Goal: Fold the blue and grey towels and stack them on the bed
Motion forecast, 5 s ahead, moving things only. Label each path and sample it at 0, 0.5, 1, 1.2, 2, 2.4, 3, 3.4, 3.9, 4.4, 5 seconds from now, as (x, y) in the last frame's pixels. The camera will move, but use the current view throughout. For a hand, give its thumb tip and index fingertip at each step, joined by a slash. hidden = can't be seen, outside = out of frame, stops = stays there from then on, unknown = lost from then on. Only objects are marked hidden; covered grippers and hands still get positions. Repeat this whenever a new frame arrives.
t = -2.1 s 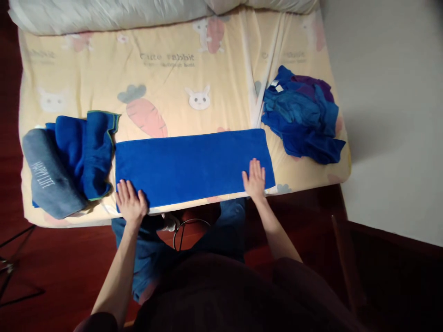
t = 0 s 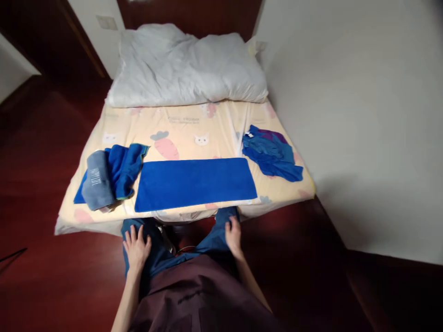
blue microfiber towel: (195, 184) (195, 184) (195, 184) (195, 184) (195, 184) (195, 184) (205, 178) (204, 178) (199, 173) (194, 153) (184, 205)
right hand: (229, 223)/(230, 215) (212, 215)/(212, 210) (202, 204)/(204, 204) (200, 204)/(201, 205) (202, 202)/(203, 206) (200, 200)/(202, 201) (202, 203)/(202, 204) (202, 204)/(203, 204) (232, 188)/(235, 185) (257, 116)/(259, 108) (243, 176)/(250, 167)

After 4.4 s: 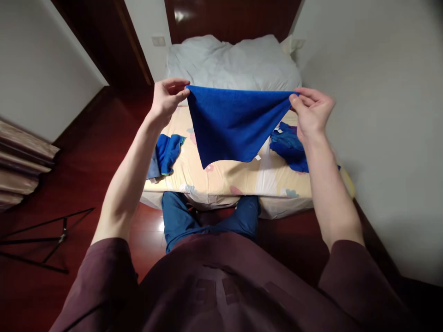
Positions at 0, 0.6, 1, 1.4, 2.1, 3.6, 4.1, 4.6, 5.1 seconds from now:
blue microfiber towel: (234, 123) (227, 155) (220, 186) (221, 146) (214, 165) (215, 172) (214, 173) (215, 177) (215, 177)
left hand: (197, 89)/(190, 83) (179, 147)/(177, 142) unknown
right hand: (289, 97)/(292, 91) (272, 147)/(279, 141) (264, 162)/(269, 158) (257, 126)/(259, 123) (236, 185)/(238, 186) (239, 192)/(240, 194) (231, 168)/(233, 171) (226, 149)/(228, 153) (227, 149)/(230, 154)

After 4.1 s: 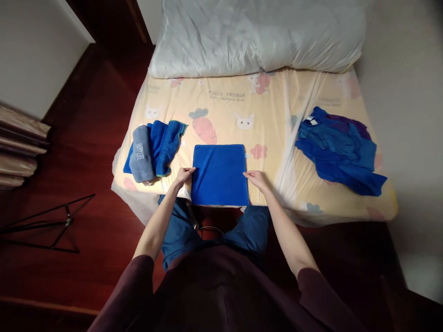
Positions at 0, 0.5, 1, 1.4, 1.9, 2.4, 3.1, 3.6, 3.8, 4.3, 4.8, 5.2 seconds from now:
blue microfiber towel: (219, 175) (220, 178) (220, 178) (221, 177) (220, 177) (225, 160) stops
left hand: (197, 167)/(194, 174) (197, 146)/(196, 148) (196, 146)/(195, 147) (195, 143)/(194, 144) (199, 147)/(198, 146) (208, 127)/(206, 129) (222, 157)/(220, 147) (222, 174)/(222, 163) (219, 177)/(216, 165) (204, 186)/(200, 174) (196, 184)/(196, 183) (195, 182)/(195, 184)
right hand: (242, 172)/(243, 176) (237, 145)/(238, 149) (238, 145)/(241, 151) (242, 143)/(243, 150) (241, 146)/(241, 147) (250, 132)/(251, 139) (224, 162)/(225, 151) (222, 173)/(222, 162) (224, 175)/(227, 164) (240, 185)/(244, 174) (249, 189)/(249, 189) (247, 188)/(249, 190)

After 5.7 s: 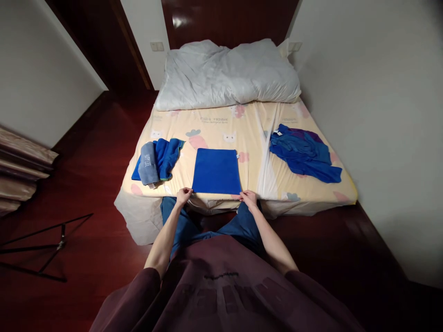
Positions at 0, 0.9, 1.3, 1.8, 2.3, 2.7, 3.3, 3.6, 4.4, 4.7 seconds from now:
left hand: (192, 190)/(192, 192) (193, 199)/(200, 192) (193, 195)/(199, 189) (193, 190)/(197, 189) (193, 190)/(197, 188) (193, 190)/(196, 189) (194, 187)/(193, 190) (194, 186)/(193, 191) (195, 193)/(194, 184) (205, 196)/(208, 185)
right hand: (238, 192)/(242, 194) (241, 200)/(237, 193) (243, 198)/(236, 189) (243, 197)/(236, 188) (243, 196)/(236, 190) (243, 197)/(236, 190) (239, 189)/(241, 196) (238, 190)/(240, 195) (238, 193)/(240, 187) (220, 196)/(217, 187)

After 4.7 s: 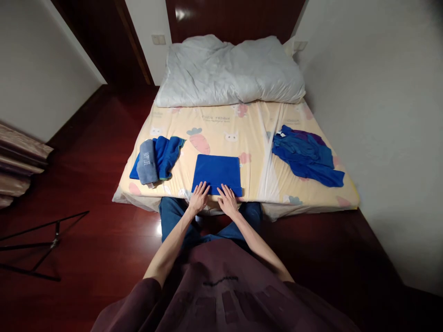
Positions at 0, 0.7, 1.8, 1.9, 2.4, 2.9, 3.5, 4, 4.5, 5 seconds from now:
left hand: (205, 197)/(209, 186) (196, 191)/(202, 183) (193, 189)/(192, 192) (193, 188)/(192, 192) (193, 185)/(193, 190) (201, 195)/(201, 186) (202, 194)/(204, 184) (199, 187)/(203, 180) (197, 192)/(202, 185) (193, 196)/(200, 188)
right hand: (221, 198)/(218, 188) (236, 195)/(232, 188) (241, 192)/(243, 196) (242, 190)/(242, 195) (242, 187)/(242, 193) (235, 194)/(237, 185) (233, 195)/(230, 185) (234, 192)/(231, 183) (235, 195)/(231, 186) (240, 199)/(234, 190)

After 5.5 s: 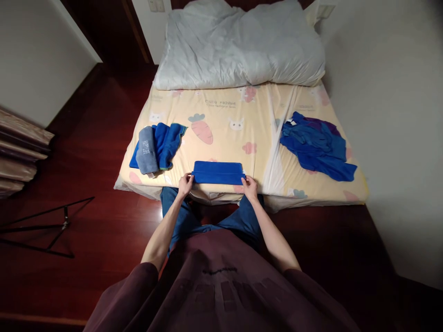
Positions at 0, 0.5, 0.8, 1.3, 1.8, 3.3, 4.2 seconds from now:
left hand: (193, 176)/(193, 175) (205, 184)/(207, 175) (208, 186)/(212, 176) (196, 180)/(201, 172) (192, 185)/(200, 177) (214, 178)/(216, 170) (199, 175)/(198, 179)
right hand: (242, 178)/(243, 177) (227, 185)/(225, 176) (223, 185)/(219, 176) (237, 183)/(232, 173) (239, 188)/(232, 179) (219, 178)/(216, 170) (235, 174)/(231, 167)

